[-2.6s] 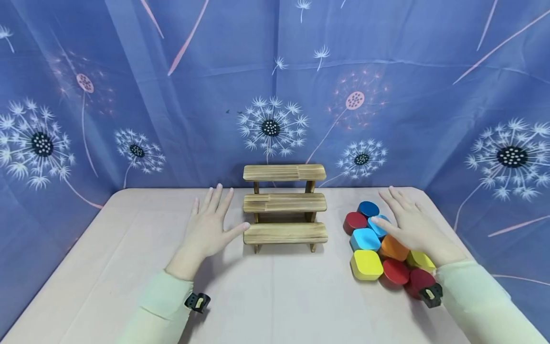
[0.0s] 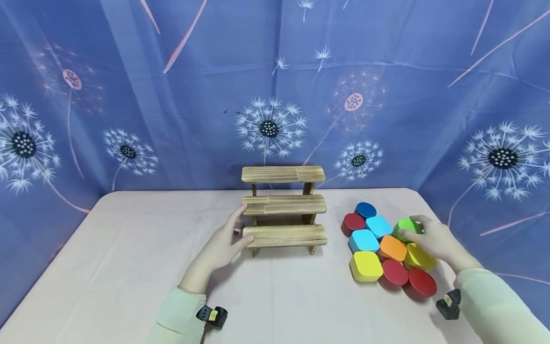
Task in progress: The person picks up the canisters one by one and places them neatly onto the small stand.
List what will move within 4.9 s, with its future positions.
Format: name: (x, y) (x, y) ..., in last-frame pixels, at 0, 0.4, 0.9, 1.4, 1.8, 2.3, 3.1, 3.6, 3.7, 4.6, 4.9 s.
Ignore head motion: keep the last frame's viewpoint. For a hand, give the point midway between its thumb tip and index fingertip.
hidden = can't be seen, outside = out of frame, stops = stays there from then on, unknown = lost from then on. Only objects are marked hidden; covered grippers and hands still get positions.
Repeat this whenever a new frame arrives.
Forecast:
green round canister: (406, 229) (405, 222) (401, 211) (383, 202) (371, 196) (358, 185) (330, 173) (312, 169) (307, 168) (277, 165) (269, 165)
right hand: (408, 224) (409, 216) (401, 205) (383, 196) (370, 189) (361, 177) (333, 166) (316, 161) (312, 160) (282, 159) (274, 159)

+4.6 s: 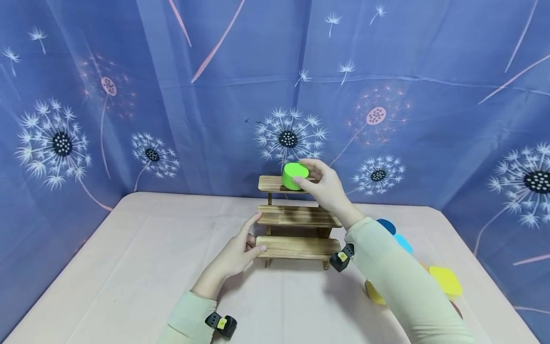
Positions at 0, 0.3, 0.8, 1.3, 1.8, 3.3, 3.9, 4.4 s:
green round canister: (295, 176) (286, 175) (276, 175) (273, 174) stops
right hand: (300, 170) (292, 169) (280, 168) (278, 168) (278, 168) (292, 176) (310, 193) (338, 205)

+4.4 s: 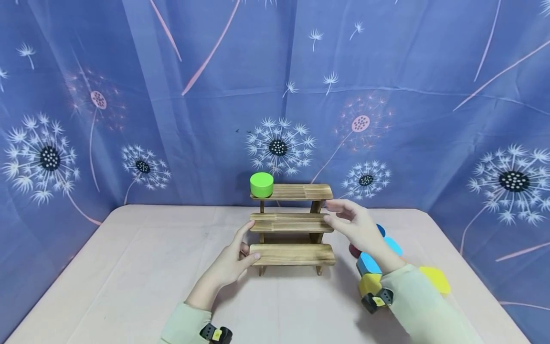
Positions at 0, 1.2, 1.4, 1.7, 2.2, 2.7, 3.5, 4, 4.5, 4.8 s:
dark red round canister: (355, 250) (355, 250) (355, 250) (360, 243) (361, 242) (359, 237) (359, 224) (360, 213) (357, 203) (353, 197)
right hand: (328, 210) (360, 233) (359, 237) (361, 241) (363, 243) (362, 236) (362, 222) (364, 209) (361, 197) (358, 192)

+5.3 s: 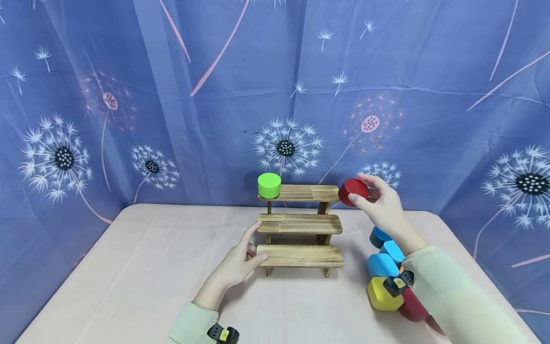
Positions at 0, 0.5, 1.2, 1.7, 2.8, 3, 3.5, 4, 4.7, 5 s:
dark red round canister: (353, 192) (339, 188) (316, 185) (302, 183) (297, 186) (297, 186) (294, 186) stops
right hand: (356, 184) (342, 180) (319, 178) (304, 177) (301, 183) (304, 186) (302, 187) (301, 188) (307, 185) (314, 189)

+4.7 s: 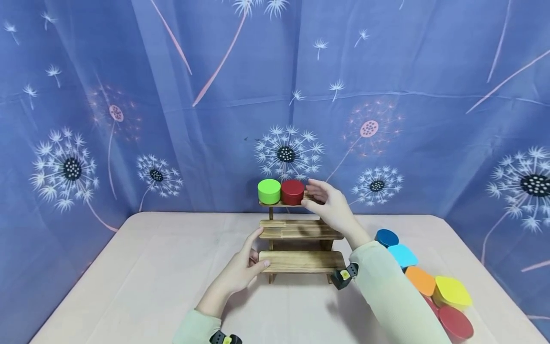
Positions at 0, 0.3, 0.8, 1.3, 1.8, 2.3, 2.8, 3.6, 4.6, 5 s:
dark blue round canister: (387, 238) (387, 238) (387, 238) (387, 238) (387, 238) (387, 238) (387, 238) (382, 239) (384, 234) (382, 227)
right hand: (307, 190) (315, 195) (330, 210) (357, 221) (384, 223) (393, 227) (394, 238) (390, 239) (389, 233) (387, 224)

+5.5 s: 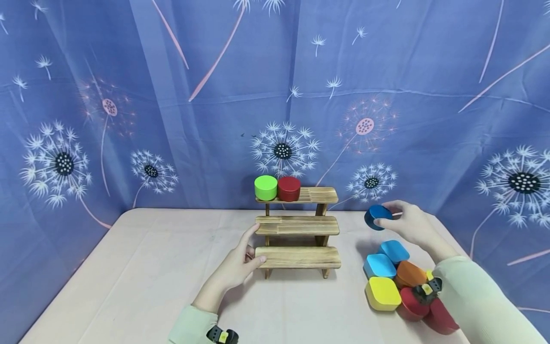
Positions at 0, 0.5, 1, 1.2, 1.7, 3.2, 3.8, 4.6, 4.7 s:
dark blue round canister: (378, 217) (375, 211) (368, 202) (363, 200) (348, 198) (313, 192) (312, 191) stops
right hand: (380, 213) (379, 205) (375, 196) (370, 195) (355, 193) (318, 187) (319, 192) stops

